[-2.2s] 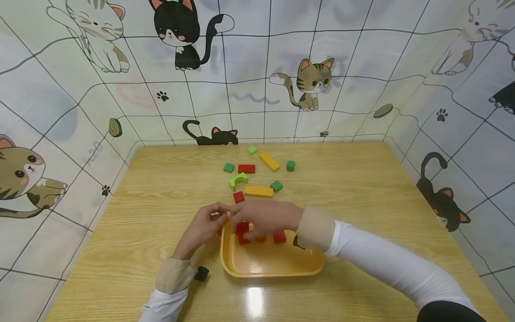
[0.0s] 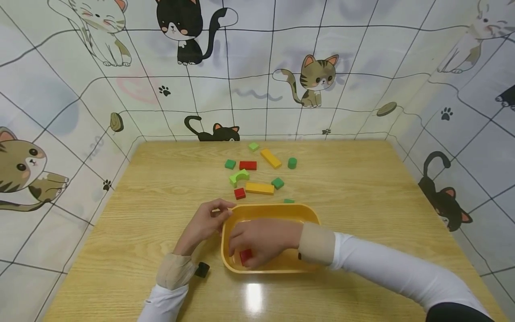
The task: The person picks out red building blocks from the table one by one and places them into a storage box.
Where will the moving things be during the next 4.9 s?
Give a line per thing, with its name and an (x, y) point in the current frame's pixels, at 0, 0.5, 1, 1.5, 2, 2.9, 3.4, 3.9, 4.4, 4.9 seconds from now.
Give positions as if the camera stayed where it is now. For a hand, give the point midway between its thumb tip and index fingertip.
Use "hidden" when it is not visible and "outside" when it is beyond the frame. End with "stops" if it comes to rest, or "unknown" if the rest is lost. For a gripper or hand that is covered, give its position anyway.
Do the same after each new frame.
right hand: (241, 261) (236, 247) (238, 207) (248, 176) (246, 160) (246, 162) (246, 168) (246, 168) (247, 168) (251, 164)

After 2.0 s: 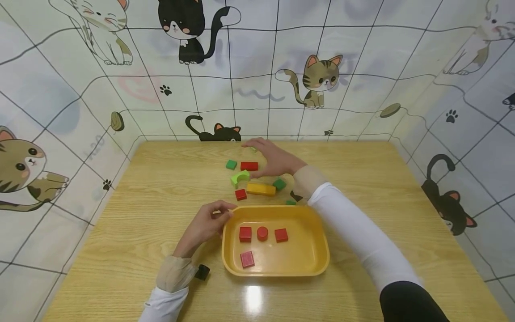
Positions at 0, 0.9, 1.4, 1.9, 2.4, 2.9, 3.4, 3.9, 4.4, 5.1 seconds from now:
long red rectangular block: (249, 165) (249, 165) (248, 165) (248, 165) (248, 166) (251, 163) (254, 157) (254, 156) (249, 163) (247, 182)
right hand: (248, 161) (248, 163) (247, 168) (248, 168) (249, 169) (252, 165) (256, 158) (253, 158) (248, 166) (245, 187)

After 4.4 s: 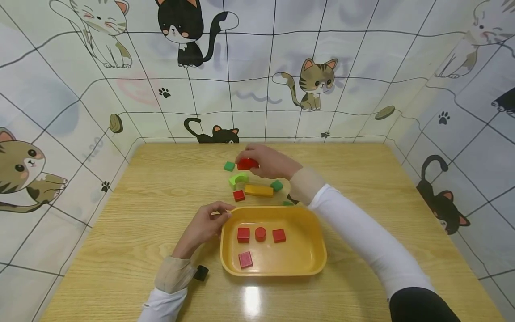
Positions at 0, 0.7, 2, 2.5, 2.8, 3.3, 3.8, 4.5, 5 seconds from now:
long red rectangular block: (247, 164) (245, 182) (254, 229) (258, 242) (261, 246) (266, 255) stops
right hand: (246, 167) (243, 187) (253, 234) (259, 248) (260, 254) (267, 261) (266, 265) (261, 262) (250, 246)

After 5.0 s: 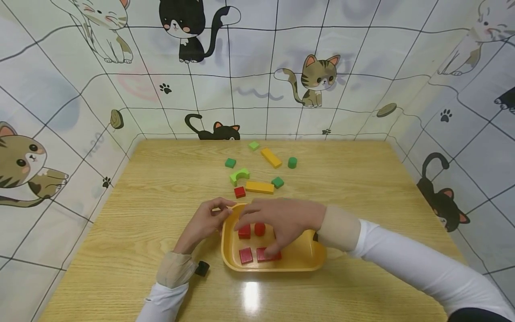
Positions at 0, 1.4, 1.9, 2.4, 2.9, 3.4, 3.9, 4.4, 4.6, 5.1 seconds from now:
red cube block: (240, 191) (240, 191) (240, 191) (240, 191) (238, 190) (237, 191) (238, 188) (238, 178) (241, 176) (248, 185)
right hand: (251, 242) (236, 189) (235, 194) (237, 194) (239, 196) (239, 197) (239, 193) (239, 183) (243, 181) (249, 191)

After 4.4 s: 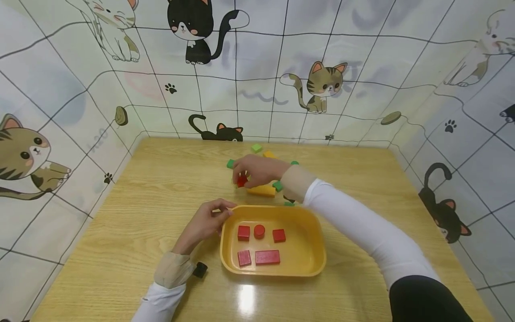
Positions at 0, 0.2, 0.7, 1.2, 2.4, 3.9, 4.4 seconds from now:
red cube block: (241, 181) (244, 179) (251, 188) (258, 209) (281, 241) (289, 256) (290, 256)
right hand: (242, 186) (246, 184) (253, 194) (258, 215) (285, 249) (293, 261) (295, 266)

